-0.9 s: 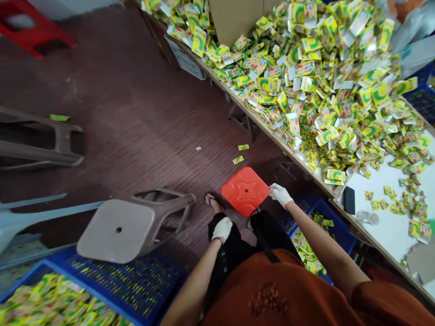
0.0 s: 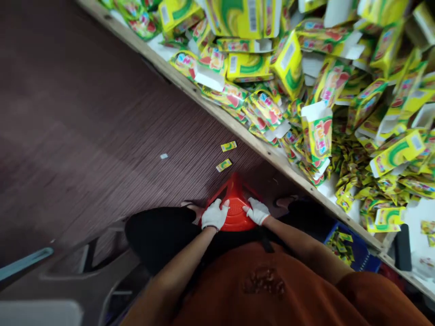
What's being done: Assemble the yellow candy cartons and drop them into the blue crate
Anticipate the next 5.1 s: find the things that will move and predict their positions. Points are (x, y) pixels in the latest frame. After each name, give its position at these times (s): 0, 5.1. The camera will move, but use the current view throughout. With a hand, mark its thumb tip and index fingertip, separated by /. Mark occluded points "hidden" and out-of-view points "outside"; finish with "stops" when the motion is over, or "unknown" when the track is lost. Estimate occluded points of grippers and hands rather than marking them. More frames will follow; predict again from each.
left hand: (226, 201)/(222, 204) (327, 203)/(331, 199)

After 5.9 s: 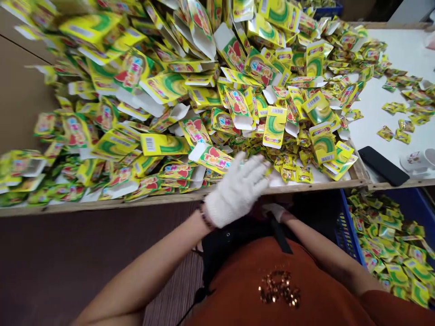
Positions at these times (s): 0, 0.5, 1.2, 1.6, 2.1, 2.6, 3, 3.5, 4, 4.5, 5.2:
yellow candy carton: (215, 158) (276, 180) (269, 179) (276, 194) (277, 183) (278, 173) (278, 173) (269, 176) (274, 178) (280, 173) (280, 180)
bunch of small candy sachets: hidden hidden hidden hidden (310, 156) (302, 163) (298, 165) (278, 165) (284, 174) (293, 185) (300, 177)

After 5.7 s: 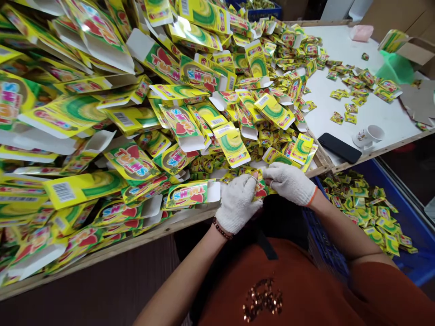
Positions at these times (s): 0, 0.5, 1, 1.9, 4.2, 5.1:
yellow candy carton: (259, 186) (260, 182) (259, 181) (256, 180) (240, 175) (239, 189)
left hand: (256, 195)/(255, 176) (261, 191)/(257, 168) (256, 184)/(252, 165) (248, 181)/(243, 169) unknown
right hand: (267, 179)/(265, 182) (269, 177)/(267, 175) (269, 180)/(262, 180) (259, 172)/(257, 160) (240, 179)/(243, 165) (240, 188)/(234, 187)

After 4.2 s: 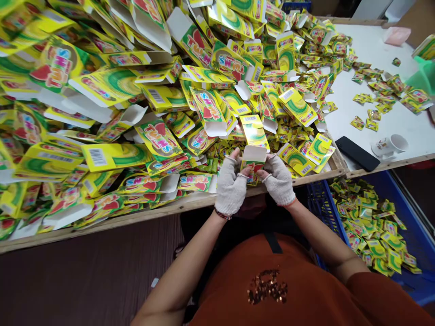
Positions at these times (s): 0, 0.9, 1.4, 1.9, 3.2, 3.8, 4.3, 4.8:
yellow candy carton: (253, 168) (250, 181) (253, 183) hidden hidden hidden hidden hidden
yellow candy carton: hidden hidden hidden (257, 174) (245, 181) (244, 182) (245, 185) hidden
right hand: (256, 170)/(259, 158) (256, 178)/(251, 176) (265, 187)/(247, 185) (347, 177)/(352, 185) (254, 175)/(254, 172) (250, 178)/(244, 177) (259, 186)/(239, 182) unknown

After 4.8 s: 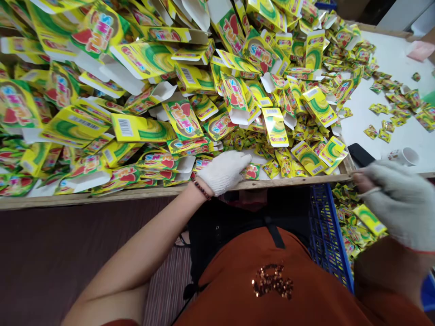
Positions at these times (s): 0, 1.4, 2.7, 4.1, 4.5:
yellow candy carton: (249, 171) (255, 167) (361, 226) hidden hidden
yellow candy carton: (203, 164) (203, 164) hidden (257, 166) (256, 167)
left hand: (241, 172)/(246, 164) (253, 166)/(245, 154) (219, 166)/(226, 165) (254, 159)/(251, 149) (255, 161)/(256, 161)

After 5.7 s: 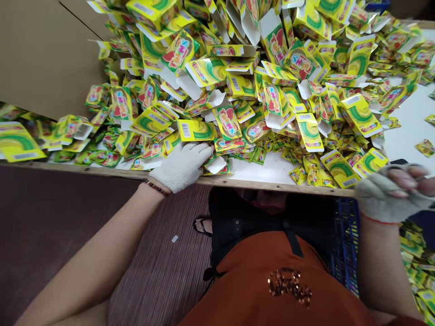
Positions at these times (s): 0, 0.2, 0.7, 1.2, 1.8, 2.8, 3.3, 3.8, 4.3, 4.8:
yellow candy carton: (209, 163) (210, 162) (267, 170) (277, 168) (278, 171) hidden hidden hidden hidden hidden
yellow candy carton: hidden hidden hidden hidden hidden hidden (212, 171) (272, 163) (273, 166) (277, 169)
left hand: (198, 165)/(213, 155) (204, 166)/(211, 157) (266, 183)/(271, 172) (270, 167)/(272, 159) (274, 165)/(274, 165) (229, 167)/(232, 164) (206, 182)/(207, 167) (269, 164)/(261, 157) (269, 167)/(266, 152) (270, 164)/(271, 162)

